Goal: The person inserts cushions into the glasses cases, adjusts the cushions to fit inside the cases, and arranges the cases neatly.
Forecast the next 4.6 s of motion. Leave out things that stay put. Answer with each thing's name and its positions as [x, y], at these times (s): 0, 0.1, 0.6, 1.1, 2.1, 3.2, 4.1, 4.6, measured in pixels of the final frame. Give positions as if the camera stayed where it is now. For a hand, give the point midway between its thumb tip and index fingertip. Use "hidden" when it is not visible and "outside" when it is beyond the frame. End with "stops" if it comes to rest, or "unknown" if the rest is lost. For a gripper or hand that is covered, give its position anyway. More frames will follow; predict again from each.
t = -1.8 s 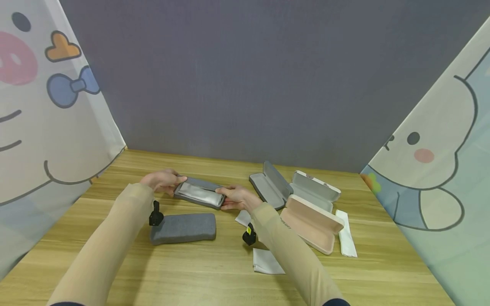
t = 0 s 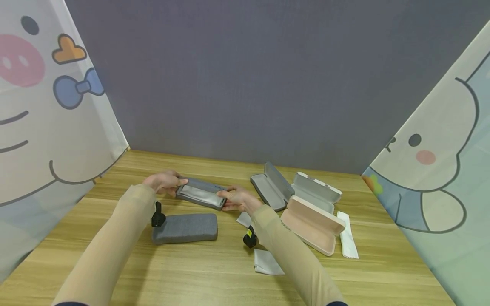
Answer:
gray glasses case: [202, 194] [202, 194] [202, 194] [205, 191] [201, 195] [192, 196] [187, 190] [187, 190]
left hand: [180, 181] [180, 181] [180, 181] [179, 183] [175, 191] [164, 197] [200, 166] [239, 167]
right hand: [219, 193] [220, 193] [219, 193] [219, 196] [216, 199] [207, 195] [248, 189] [266, 196]

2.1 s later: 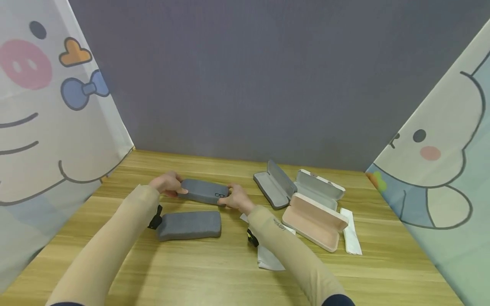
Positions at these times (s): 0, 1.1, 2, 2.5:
gray glasses case: [204, 192] [195, 193] [189, 187] [189, 187]
left hand: [179, 189] [168, 195] [203, 164] [242, 165]
right hand: [220, 196] [210, 192] [250, 186] [268, 194]

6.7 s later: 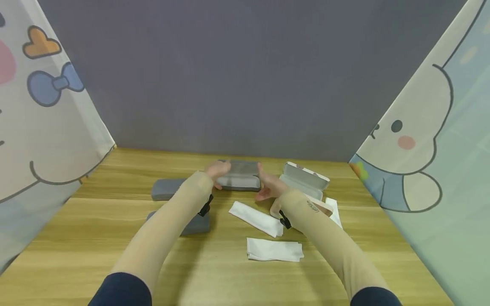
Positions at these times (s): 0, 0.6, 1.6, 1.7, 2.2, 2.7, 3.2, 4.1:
folded white cushion cloth: [275, 250] [275, 250] [275, 250] [275, 250] [273, 248] [273, 247] [273, 247] [263, 207]
left hand: [225, 163] [243, 160] [258, 235] [255, 240] [251, 249] [251, 249] [247, 250] [239, 210]
right hand: [260, 173] [273, 169] [296, 229] [295, 235] [296, 248] [296, 252] [297, 254] [289, 211]

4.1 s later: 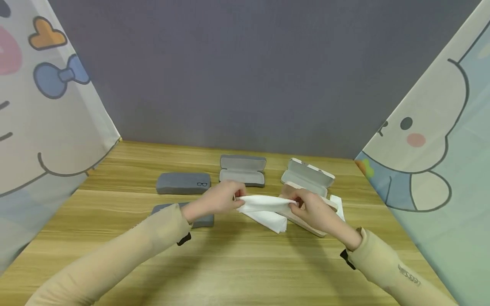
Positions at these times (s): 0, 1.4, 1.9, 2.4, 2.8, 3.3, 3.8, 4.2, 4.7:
folded white cushion cloth: [266, 204] [246, 164] [243, 167] [242, 172] [241, 175] stops
left hand: [242, 206] [226, 160] [219, 165] [221, 170] [221, 169] [220, 174] [219, 173] [221, 174] [224, 166]
right hand: [293, 208] [266, 164] [263, 171] [264, 173] [261, 176] [260, 177] [260, 178] [262, 178] [257, 174]

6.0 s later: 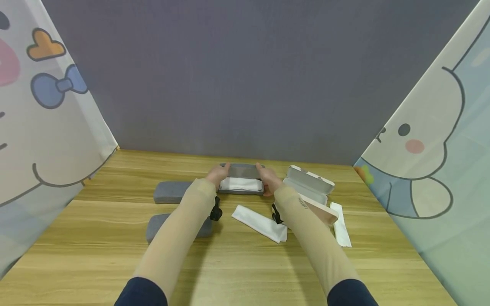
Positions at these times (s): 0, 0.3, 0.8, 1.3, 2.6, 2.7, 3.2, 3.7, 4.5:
right hand: [259, 169] [259, 169] [258, 171] [259, 171] [260, 173] [259, 174] [258, 175] [259, 176] [258, 179]

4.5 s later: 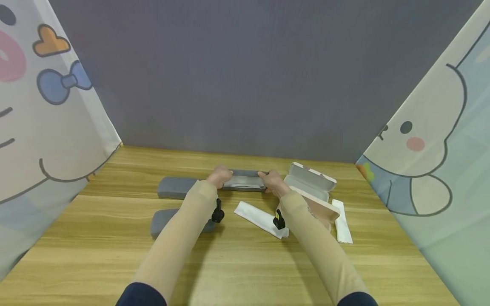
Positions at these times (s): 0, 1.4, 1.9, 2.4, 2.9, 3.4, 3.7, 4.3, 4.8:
gray glasses case: [244, 180] [245, 180] [244, 181] [245, 181] [242, 179] [237, 176] [229, 174] [209, 173] [206, 173]
left hand: [228, 171] [225, 174] [227, 185] [227, 186] [224, 180] [221, 178] [211, 174] [190, 173] [188, 175]
right hand: [260, 176] [263, 178] [261, 183] [260, 183] [258, 182] [252, 182] [241, 183] [222, 183] [219, 180]

